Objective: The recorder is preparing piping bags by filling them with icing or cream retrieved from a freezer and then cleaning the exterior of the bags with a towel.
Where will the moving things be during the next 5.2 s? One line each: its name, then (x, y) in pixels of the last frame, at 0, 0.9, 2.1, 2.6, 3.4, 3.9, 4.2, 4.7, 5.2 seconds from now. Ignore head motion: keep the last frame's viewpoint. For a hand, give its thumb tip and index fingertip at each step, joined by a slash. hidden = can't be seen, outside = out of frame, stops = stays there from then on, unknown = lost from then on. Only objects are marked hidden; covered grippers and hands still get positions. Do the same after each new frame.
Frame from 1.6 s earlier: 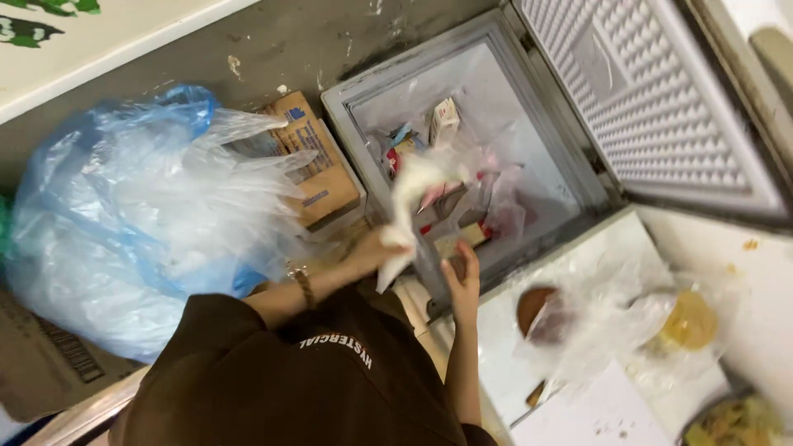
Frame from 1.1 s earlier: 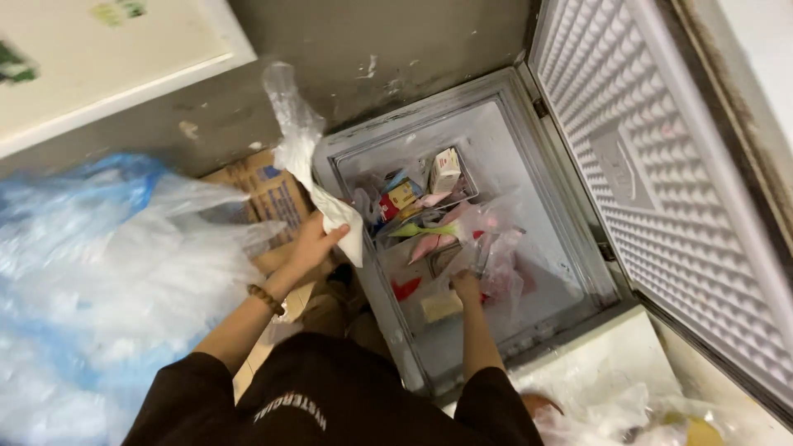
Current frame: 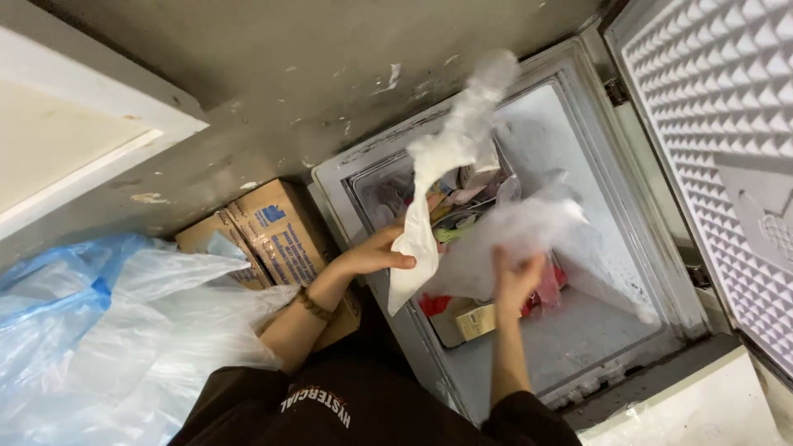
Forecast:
piping bag of pale yellowish cream: (424, 198) (244, 213) (246, 196) (258, 201) (265, 187) (290, 174) (281, 181) (293, 196) (349, 205)
piping bag of white cream: hidden hidden hidden hidden hidden (528, 193) (482, 171) (513, 240) (544, 294)
empty clear plastic bag: (508, 233) (302, 150) (302, 150) (302, 150) (302, 150) (302, 150) (302, 150) (302, 150) (394, 260)
piping bag of green icing: (451, 232) (452, 217) (450, 204) stops
piping bag of pink icing: (453, 256) (453, 256) (465, 195) (461, 202) (530, 290) stops
left hand: (412, 258)/(430, 238) (328, 246)/(313, 203) (318, 219)/(301, 186) (327, 217)/(291, 191) (333, 208)/(309, 180) (356, 195)/(345, 177) (347, 200)/(336, 182) (343, 212)/(331, 193) (360, 268)/(393, 223)
right hand: (496, 248)/(514, 243) (462, 204)/(493, 218) (443, 203)/(457, 203) (486, 185)/(492, 192) (420, 208)/(422, 207) (545, 234)/(566, 196) (441, 199)/(444, 187) (532, 233)/(503, 235) (556, 291)/(555, 227)

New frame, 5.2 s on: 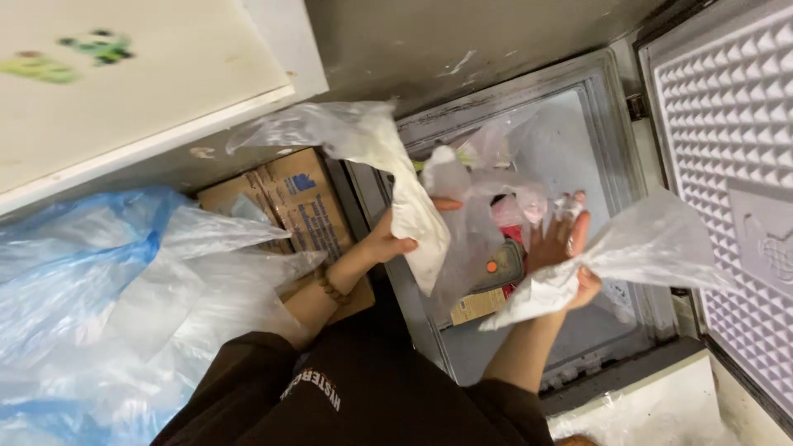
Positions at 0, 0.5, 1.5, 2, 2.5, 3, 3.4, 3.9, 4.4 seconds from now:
piping bag of pale yellowish cream: (399, 180) (463, 267) (569, 386) outside outside outside outside outside outside
piping bag of white cream: (576, 275) (559, 333) outside outside outside outside outside outside outside
empty clear plastic bag: (465, 229) (403, 294) (454, 388) outside outside outside stops
left hand: (412, 242)/(439, 200) (451, 318)/(456, 281) (535, 438)/(541, 406) outside outside outside outside outside outside
right hand: (590, 271)/(587, 211) (542, 336)/(527, 283) outside outside outside outside outside outside outside

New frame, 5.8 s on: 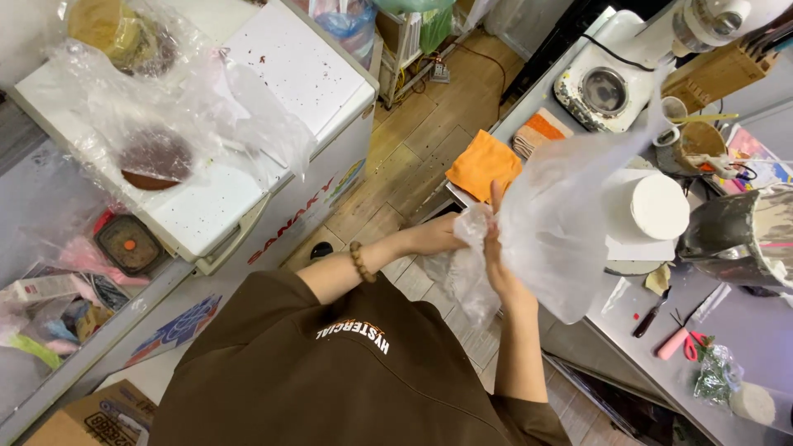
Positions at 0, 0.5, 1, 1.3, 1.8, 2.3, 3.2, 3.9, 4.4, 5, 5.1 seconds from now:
piping bag of pale yellowish cream: (468, 263) (463, 309) (470, 309) (469, 309) (455, 306) (426, 262) (395, 240) (519, 193) (425, 125) (459, 94) (455, 98)
piping bag of white cream: (545, 229) (565, 232) (571, 247) (576, 260) (593, 266) (629, 278) (508, 157) (511, 167) (514, 174) stops
left hand: (475, 245)/(490, 229) (512, 280)/(529, 254) (512, 292)/(516, 292) (510, 298)/(519, 298) (499, 293)/(504, 302) (454, 248)/(450, 254) (369, 159)/(409, 202) (444, 188)/(499, 169) (400, 154)/(406, 159) (431, 116)/(434, 116) (430, 118)/(433, 117)
right hand: (500, 221)/(504, 191) (536, 230)/(515, 212) (582, 238)/(567, 216) (608, 245)/(597, 220) (645, 252)/(632, 225) (711, 279)/(666, 268) (456, 215)/(485, 168) (444, 249)/(493, 221) (569, 216)/(551, 172) (729, 288)/(783, 302) (733, 277)/(785, 284)

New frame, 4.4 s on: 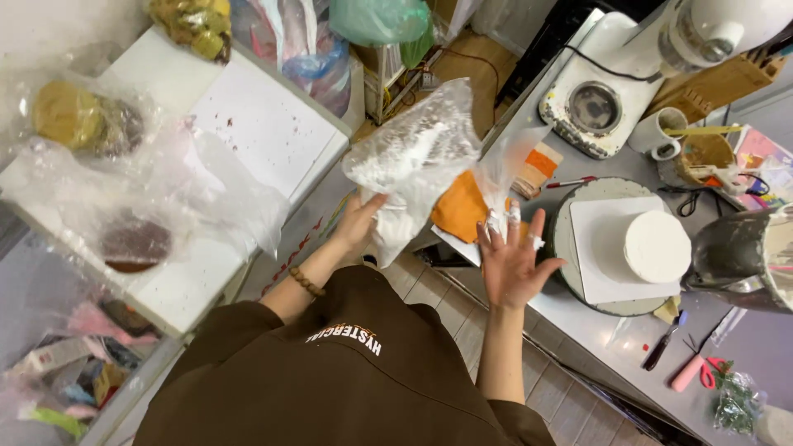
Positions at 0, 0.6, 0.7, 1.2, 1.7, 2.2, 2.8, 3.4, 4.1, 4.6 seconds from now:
piping bag of pale yellowish cream: (406, 167) (443, 130) (441, 134) (465, 164) (480, 173) (487, 171) (483, 174) (486, 171) (531, 183) (538, 188)
left hand: (386, 198)/(393, 199) (410, 159)/(415, 153) (410, 160)/(414, 156) (430, 184)/(427, 177) (443, 192)/(436, 183) (448, 192)/(442, 184) (447, 194)/(440, 185) (449, 190)/(441, 180) (510, 171)/(503, 172) (493, 224)/(475, 211)
right hand: (562, 259)/(540, 209) (746, 305)/outside (750, 289)/outside (692, 272)/(731, 251) outside outside (771, 299)/outside outside (676, 338)/(721, 328) (646, 321)/(685, 308)

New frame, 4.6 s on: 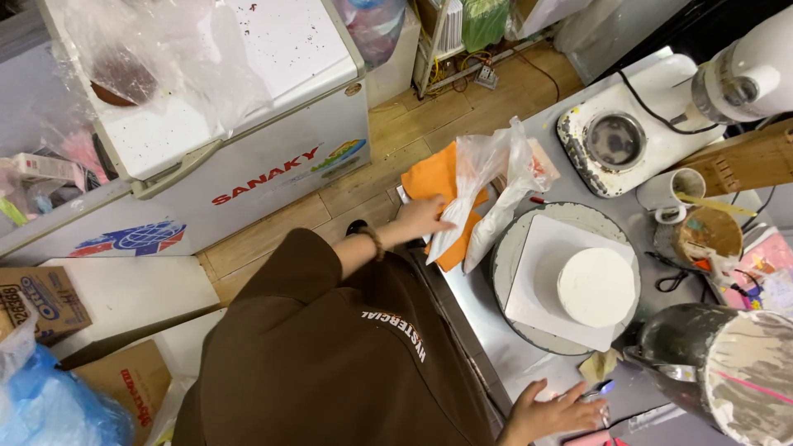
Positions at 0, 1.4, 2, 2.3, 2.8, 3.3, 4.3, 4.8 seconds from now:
orange towel: (456, 245) (449, 248) (413, 222) (356, 237) (359, 211) (322, 145) (295, 178) (281, 196)
left hand: (451, 222)/(442, 203) (461, 236)/(469, 225) (436, 258)/(453, 236) (415, 235)/(412, 228) (376, 226)/(376, 176) (348, 123)/(373, 127) (373, 166)/(383, 169) (355, 178)/(380, 149)
right hand: (547, 382)/(588, 387) (501, 354)/(536, 352) (487, 265)/(490, 230) (433, 233)/(409, 199) (408, 218)/(395, 183) (302, 232)/(334, 193) (334, 219)/(365, 183) (404, 227)/(402, 175)

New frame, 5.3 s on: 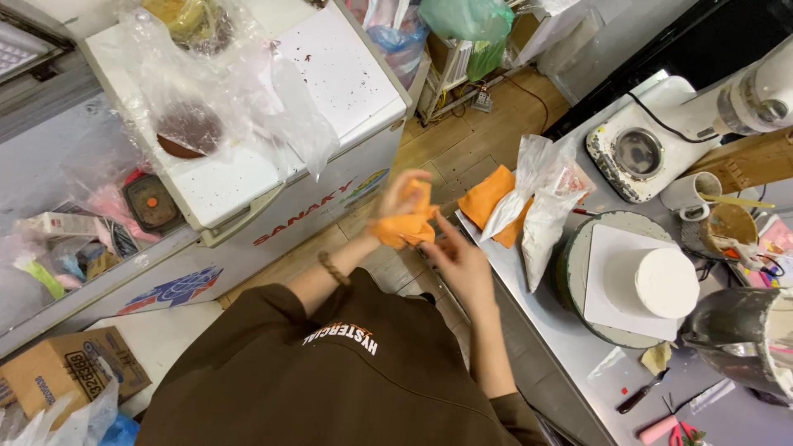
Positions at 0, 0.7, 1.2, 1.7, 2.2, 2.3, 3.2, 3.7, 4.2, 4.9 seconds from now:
piping bag of white cream: (518, 192) (510, 187) (499, 186) (518, 212) (531, 215) (555, 187) (550, 229) (560, 263) (558, 232) (538, 256)
orange towel: (406, 221) (395, 249) (408, 218) (469, 269) (466, 218) (497, 236) (470, 233) (432, 271) (482, 255) (451, 284)
left hand: (427, 195)/(428, 182) (401, 246)/(410, 224) (447, 219)/(456, 207) (472, 230)/(485, 233) (454, 249)/(469, 221) (496, 277)/(518, 246) (457, 257)/(474, 260) (445, 272)/(475, 245) (492, 271)/(499, 227) (480, 277)/(492, 246)
right hand: (429, 243)/(449, 212) (506, 182)/(525, 180) (510, 169)/(493, 162) (535, 202)/(506, 181) (564, 211)/(545, 173) (560, 213)/(531, 190) (600, 233)/(573, 178) (618, 230)/(602, 234) (554, 215)/(546, 217) (599, 228)/(562, 253)

